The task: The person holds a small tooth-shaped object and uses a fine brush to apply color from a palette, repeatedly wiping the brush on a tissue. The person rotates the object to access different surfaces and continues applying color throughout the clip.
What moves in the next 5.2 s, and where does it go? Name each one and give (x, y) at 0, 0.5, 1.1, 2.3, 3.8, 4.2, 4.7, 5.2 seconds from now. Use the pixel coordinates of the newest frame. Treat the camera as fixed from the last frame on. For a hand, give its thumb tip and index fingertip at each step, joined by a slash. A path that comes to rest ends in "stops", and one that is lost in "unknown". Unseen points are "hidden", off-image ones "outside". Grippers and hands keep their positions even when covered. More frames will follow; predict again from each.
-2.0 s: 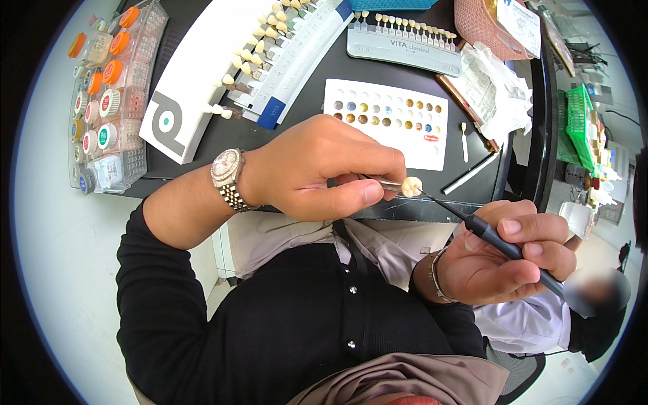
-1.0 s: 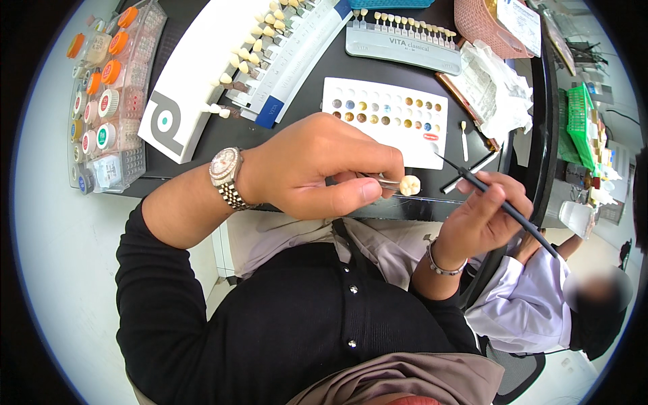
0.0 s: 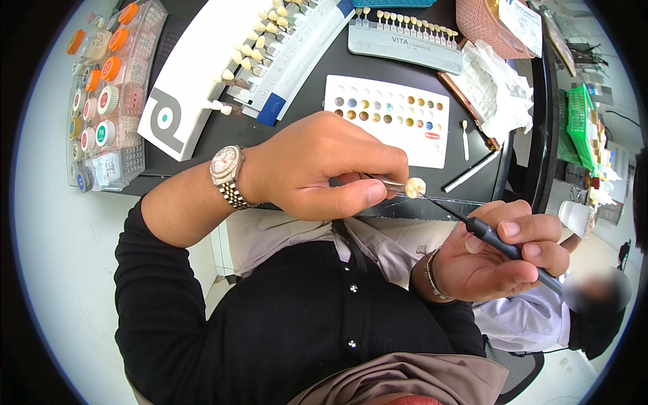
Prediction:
ivory dental crown: (415, 187) (417, 188) (416, 188) (415, 187) (415, 187) (416, 187) (404, 185) (403, 177)
curved metal tweezers: (388, 183) (389, 184) (389, 184) (388, 183) (388, 183) (388, 183) (377, 181) (376, 175)
fine black-handled brush: (504, 247) (504, 245) (508, 248) (504, 250) (507, 246) (506, 247) (554, 206) (495, 128)
left hand: (370, 193)/(379, 189) (372, 192)/(380, 189) (371, 191)/(379, 188) (372, 193)/(376, 188) (372, 190)/(377, 186) (372, 190)/(376, 186) (363, 187)/(366, 184) (370, 186)/(377, 183)
right hand: (533, 282)/(529, 245) (535, 281)/(527, 246) (534, 295)/(533, 247) (529, 286)/(524, 253) (535, 280)/(525, 248) (529, 292)/(533, 247) (579, 226)/(570, 203) (496, 138)/(497, 115)

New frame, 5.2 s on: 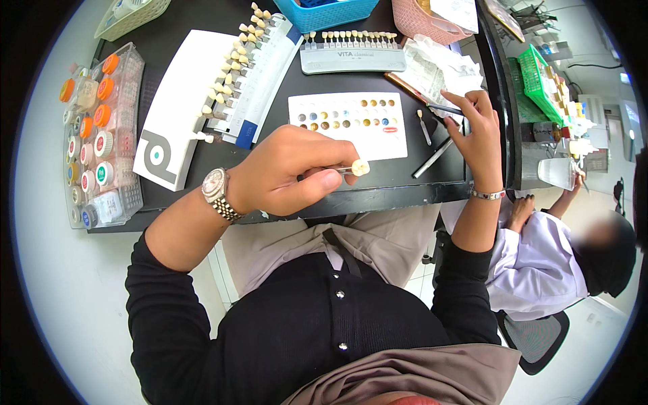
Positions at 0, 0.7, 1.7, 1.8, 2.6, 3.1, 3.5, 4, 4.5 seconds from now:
ivory dental crown: (360, 167) (377, 174) (385, 180) (385, 180) (391, 182) (390, 177) stops
curved metal tweezers: (337, 170) (351, 176) (358, 181) (359, 182) (364, 182) (363, 178) stops
fine black-handled brush: (451, 110) (535, 234) (449, 265) (448, 267) (418, 275) (412, 273) (408, 270) stops
crumpled white tissue: (442, 69) (469, 199) (393, 193) (389, 194) (369, 189) (367, 199) (365, 198) (365, 194) (365, 193)
left hand: (331, 179)/(341, 178) (337, 187)/(347, 184) (341, 194)/(354, 179) (341, 194)/(355, 179) (346, 196)/(357, 181) stops
right hand: (454, 119)/(449, 97) (518, 194)/(523, 187) (424, 207)/(434, 201) (422, 208)/(431, 202) (404, 201)/(407, 189) (400, 202)/(404, 190) (395, 206)/(399, 189) (396, 211)/(396, 189) (400, 197)/(399, 190)

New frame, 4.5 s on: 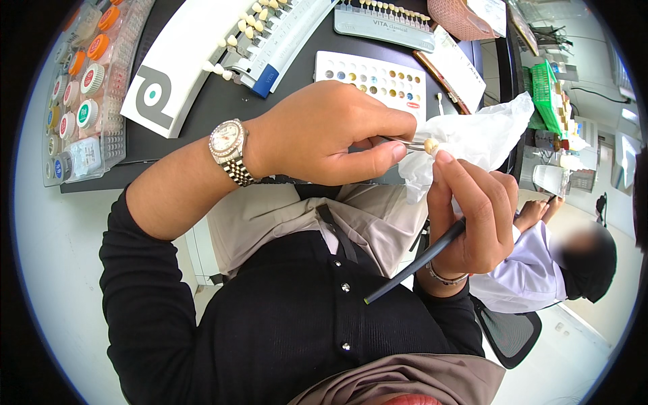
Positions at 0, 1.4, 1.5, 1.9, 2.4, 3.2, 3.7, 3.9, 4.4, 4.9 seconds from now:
ivory dental crown: (431, 146) (434, 147) (430, 149) (422, 155) (420, 154) (427, 157) (428, 147) (431, 149) stops
curved metal tweezers: (403, 143) (406, 144) (402, 146) (394, 153) (391, 151) (397, 152) (400, 142) (404, 141) stops
fine black-handled brush: (442, 242) (468, 242) (488, 242) (534, 235) (535, 260) (517, 235) (519, 195) (519, 191) (520, 188) (519, 183)
crumpled white tissue: (471, 139) (470, 143) (461, 152) (492, 181) (517, 209) (457, 251) (453, 243) (453, 239) stops
left hand: (387, 154)/(387, 143) (385, 155)/(389, 145) (382, 158)/(391, 146) (372, 161)/(388, 156) (377, 159)/(379, 161) (379, 161)/(388, 149) (374, 150)/(384, 139) (380, 147)/(389, 137) stops
right hand: (440, 167)/(448, 158) (462, 169)/(480, 158) (489, 165)/(505, 161) (533, 178)/(541, 170) (553, 219)/(553, 217) (464, 205)/(467, 208) (445, 176)/(449, 185) (446, 172)/(452, 184) (443, 164)/(452, 178) (445, 158)/(453, 174)

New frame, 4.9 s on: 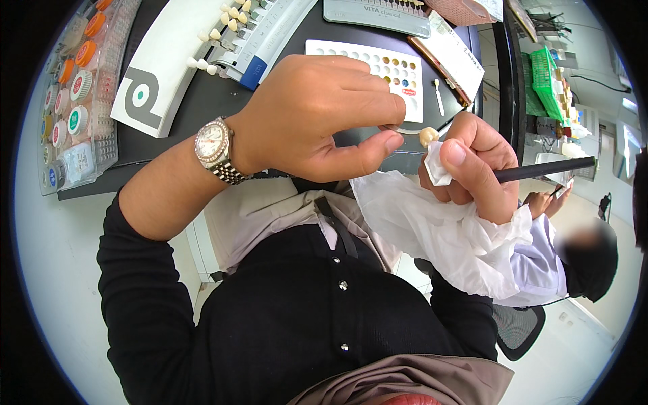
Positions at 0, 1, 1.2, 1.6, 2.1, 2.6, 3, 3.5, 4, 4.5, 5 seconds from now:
ivory dental crown: (428, 137) (429, 135) (428, 135) (429, 135) (430, 121) (418, 118) (399, 31) (380, 3) (374, 11) (397, 53) (391, 40)
curved metal tweezers: (400, 131) (401, 128) (400, 129) (401, 128) (399, 121) (385, 118) (371, 53) (349, 46) (350, 45) (378, 65) (378, 51)
fine black-handled brush: (522, 172) (525, 177) (523, 174) (518, 170) (529, 165) (548, 177) (553, 164) (504, 58) (534, 145) (506, 77) (473, 71)
crumpled white tissue: (453, 230) (454, 232) (451, 230) (449, 228) (461, 211) (487, 171) (510, 128) (466, 48) (460, 48) stops
left hand: (376, 135)/(384, 120) (379, 135)/(386, 120) (377, 135)/(385, 121) (380, 135)/(383, 121) (379, 132)/(373, 133) (378, 132)/(385, 130) (370, 47)/(372, 113) (347, 14)/(359, 82) (346, 23)/(356, 75) (377, 57)/(383, 109) (374, 46)/(387, 96)
right hand: (441, 145)/(451, 163) (449, 152)/(461, 168) (443, 151)/(456, 167) (439, 148)/(451, 163) (506, 151)/(485, 131) (515, 179)/(527, 169) (530, 141)/(538, 154) (485, 54)/(496, 54) (558, 150)/(534, 126) (510, 85)/(508, 69) (476, 84)/(476, 68)

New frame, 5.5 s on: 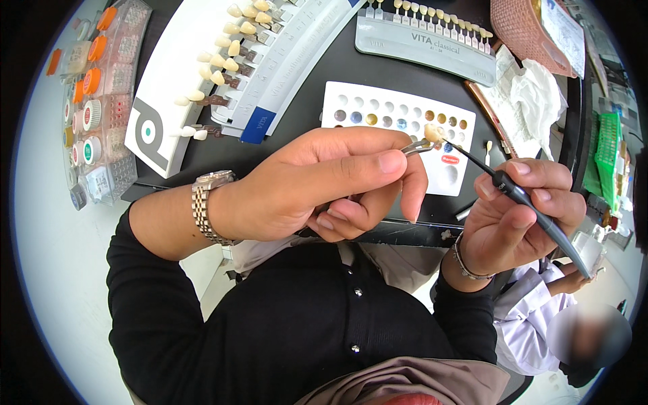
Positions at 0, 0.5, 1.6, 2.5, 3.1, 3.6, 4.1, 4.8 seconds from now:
ivory dental crown: (432, 133) (435, 139) (428, 145) (429, 143) (431, 121) (433, 134) (431, 128) (405, 86)
curved metal tweezers: (406, 150) (409, 156) (401, 161) (404, 159) (411, 158) (403, 171) (403, 161) (366, 164)
fine black-handled brush: (528, 205) (531, 207) (521, 212) (539, 209) (582, 209) (575, 191) (574, 189) (572, 183)
right hand: (524, 228)/(538, 191) (528, 226)/(541, 193) (516, 237)/(535, 201) (541, 225)/(548, 198) (581, 182)/(584, 181) (566, 160)/(569, 162) stops

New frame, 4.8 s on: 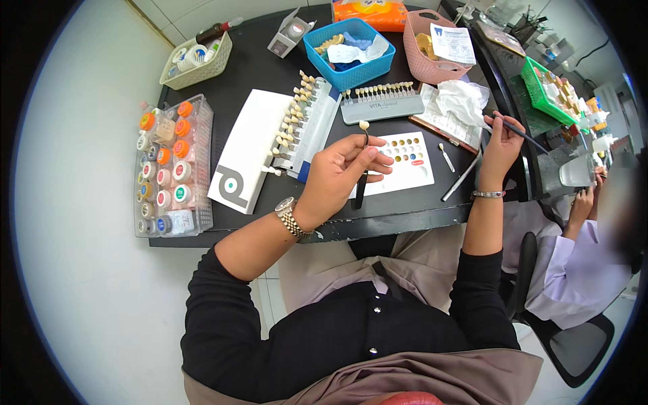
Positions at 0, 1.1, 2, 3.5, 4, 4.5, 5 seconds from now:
ivory dental crown: (364, 125) (352, 122) hidden (351, 124) (351, 125) (351, 126) hidden
fine black-handled brush: (514, 130) (502, 123) (502, 126) (507, 130) stops
right hand: (498, 119)/(504, 117) (485, 117)/(491, 119) (486, 118)/(491, 120) (488, 118)/(493, 120) (489, 117)/(494, 121) (491, 118)/(496, 121) (494, 120)/(499, 122)

